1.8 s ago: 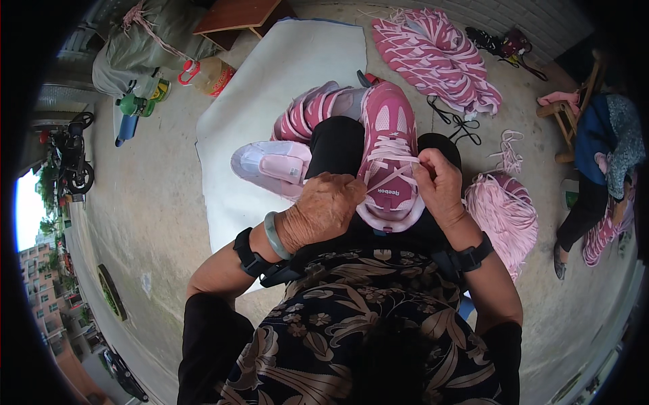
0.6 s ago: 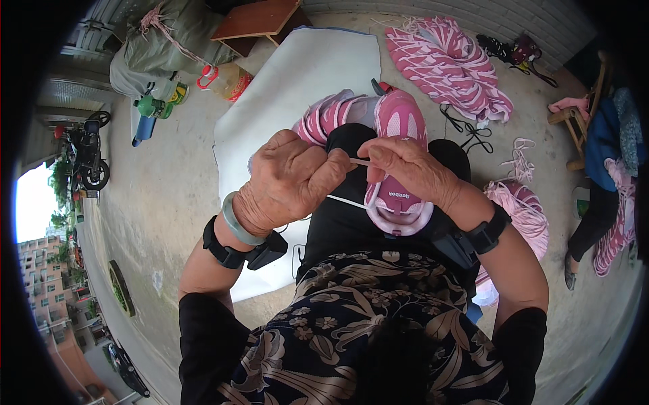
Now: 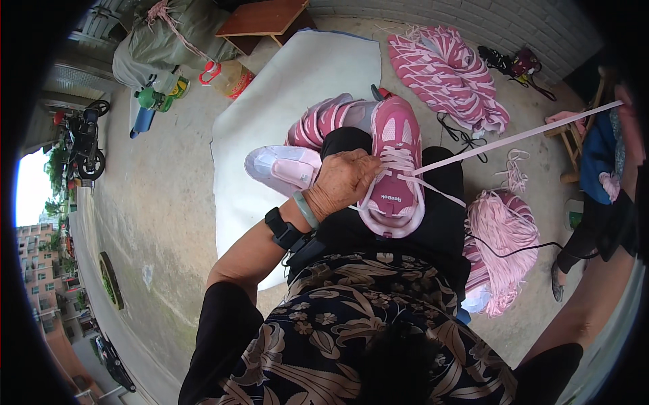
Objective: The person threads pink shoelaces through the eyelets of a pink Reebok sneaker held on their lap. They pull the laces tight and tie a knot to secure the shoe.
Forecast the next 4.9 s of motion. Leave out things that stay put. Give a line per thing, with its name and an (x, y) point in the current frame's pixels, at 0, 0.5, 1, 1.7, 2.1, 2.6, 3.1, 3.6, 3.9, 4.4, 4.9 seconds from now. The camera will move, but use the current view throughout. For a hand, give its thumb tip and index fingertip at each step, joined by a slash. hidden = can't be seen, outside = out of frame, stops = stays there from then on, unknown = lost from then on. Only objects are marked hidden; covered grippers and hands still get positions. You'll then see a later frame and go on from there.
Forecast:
pink Reebok sneaker upper: (393, 167) (395, 167) (396, 164) (394, 164) (397, 164) (396, 162) (397, 150) (403, 153) stops
pink shoelace: (399, 166) (401, 166) (399, 164) (399, 164) (401, 165) (399, 160) (404, 139) (407, 152) stops
left hand: (376, 170)/(378, 164) (384, 182)/(387, 171) (385, 187)/(388, 173) (384, 186)/(385, 175) (388, 185)/(389, 173) (389, 178)/(387, 173) (392, 154)/(392, 148) (295, 127)/(291, 127) (247, 155)/(244, 150) (360, 165)/(367, 157) (261, 166)/(259, 167)

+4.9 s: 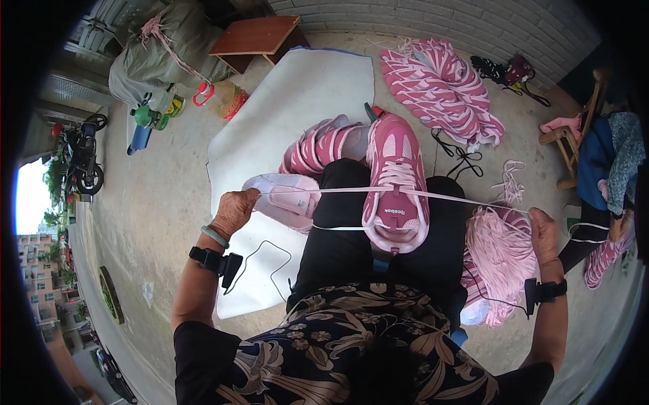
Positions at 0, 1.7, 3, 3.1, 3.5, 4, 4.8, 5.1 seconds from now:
pink shoelace: (396, 182) (396, 178) (393, 177) (393, 175) stops
left hand: (256, 196)/(254, 197) (357, 182)/(363, 187) (393, 215)/(373, 183) (389, 216)/(373, 183) (376, 205)/(373, 186) (374, 197)/(368, 181) stops
right hand: (534, 217)/(533, 211) (423, 190)/(423, 189) (412, 193)/(412, 187) (394, 200)/(393, 193) (382, 196)/(386, 190) (381, 194)/(382, 186) stops

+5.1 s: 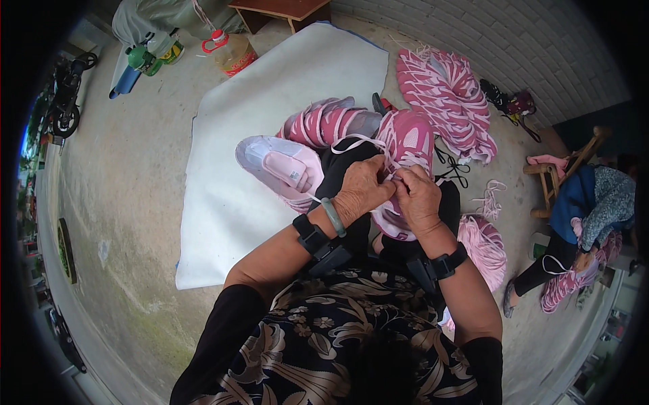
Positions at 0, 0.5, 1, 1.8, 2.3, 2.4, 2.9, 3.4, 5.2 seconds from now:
left hand: (387, 182)/(386, 164) (389, 184)/(390, 162) (381, 171)/(380, 164) (382, 157)/(379, 156) (387, 156)/(386, 160) (389, 159)/(389, 161) (392, 170)/(391, 157) (392, 173)/(390, 156) (372, 168)/(366, 160)
right hand: (397, 183)/(399, 172) (396, 183)/(400, 174) (397, 184)/(400, 174) (395, 183)/(400, 175) (399, 187)/(403, 176) (399, 187)/(404, 177) (404, 190)/(406, 180) (405, 192)/(407, 181) (466, 226)/(467, 227)

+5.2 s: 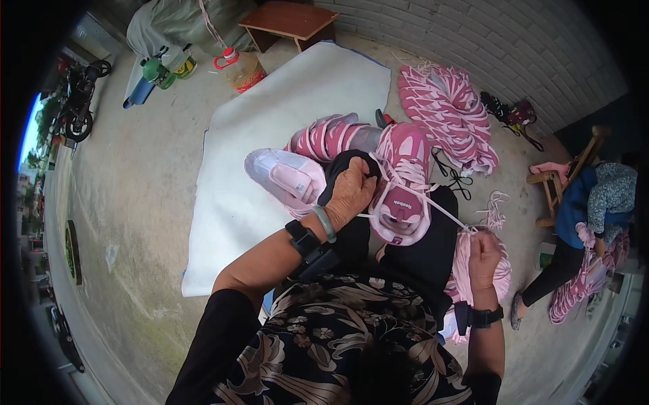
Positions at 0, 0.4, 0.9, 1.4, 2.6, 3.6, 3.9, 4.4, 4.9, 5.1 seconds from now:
pink shoelace: (408, 177) (406, 177) (409, 176) (408, 177) (422, 189) (419, 191) (407, 181) (405, 181) (410, 182) (413, 182)
left hand: (373, 178)/(366, 170) (381, 156)/(379, 152) (375, 158)/(381, 153) (384, 175)/(377, 181) (410, 190)/(413, 187) (411, 193)/(413, 186) (331, 182)/(331, 180) (317, 180)/(320, 168) (386, 199)/(382, 197) (370, 221)/(372, 220)
right hand: (465, 233)/(466, 233) (464, 249)/(468, 238) (428, 211)/(434, 204) (423, 209)/(433, 209) (417, 214)/(435, 187) (419, 206)/(422, 188) (424, 215)/(438, 197) (425, 197)/(428, 190) (432, 186)/(428, 194) (437, 189)/(431, 195)

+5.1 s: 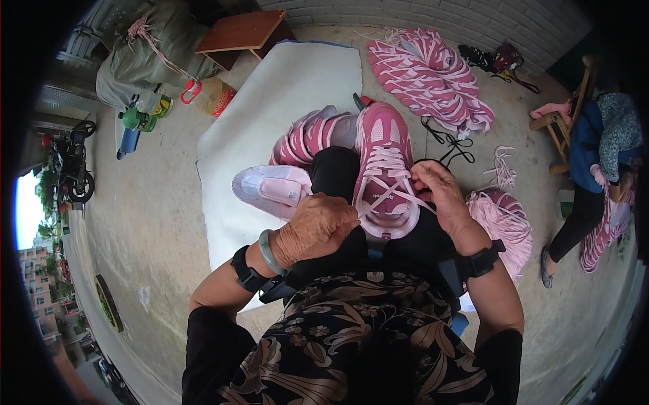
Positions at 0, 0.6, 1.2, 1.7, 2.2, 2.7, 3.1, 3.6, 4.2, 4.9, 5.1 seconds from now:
pink shoelace: (386, 170) (385, 171) (383, 169) (380, 167) (382, 166) (386, 165) (393, 166) (394, 166) (387, 165) (381, 155) (385, 162)
left hand: (349, 224)/(349, 223) (273, 199)/(274, 191) (295, 183)/(295, 201) (349, 152)/(351, 165) (329, 166)/(333, 178) (352, 167)/(349, 170) (366, 173)/(364, 169) (367, 171)/(362, 162) (372, 172)/(366, 169) (363, 165)/(368, 174) (351, 162)/(359, 171)
right hand: (417, 170)/(414, 177) (529, 200)/(528, 197) (455, 199)/(451, 198) (411, 167)/(409, 166) (407, 181)/(407, 178) (410, 190)/(414, 181) (425, 191)/(422, 179) (427, 191)/(424, 179) (416, 188)/(418, 182) (374, 184)/(376, 182) (392, 200)/(392, 197)

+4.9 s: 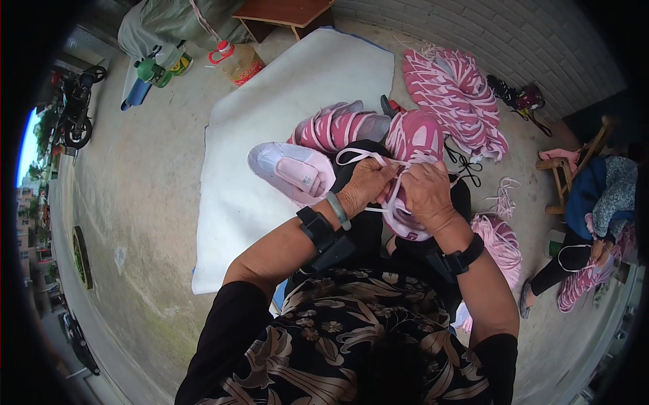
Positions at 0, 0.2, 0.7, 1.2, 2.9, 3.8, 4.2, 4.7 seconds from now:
pink shoelace: (417, 160) (419, 167) (414, 171) (421, 169) (411, 174) (418, 176) stops
left hand: (396, 165)/(399, 175) (385, 160)/(390, 171) (386, 163)/(389, 171) (399, 175)/(402, 171) (286, 195)/(287, 191) (342, 190)/(345, 185) (302, 176)/(300, 175) (371, 195)/(366, 209)
right hand: (405, 185)/(407, 185) (420, 204)/(421, 201) (508, 277)/(509, 277) (448, 211)/(457, 200) (433, 182)/(435, 172) (480, 235)/(482, 226) (506, 219)/(503, 217) (445, 192)/(439, 200)

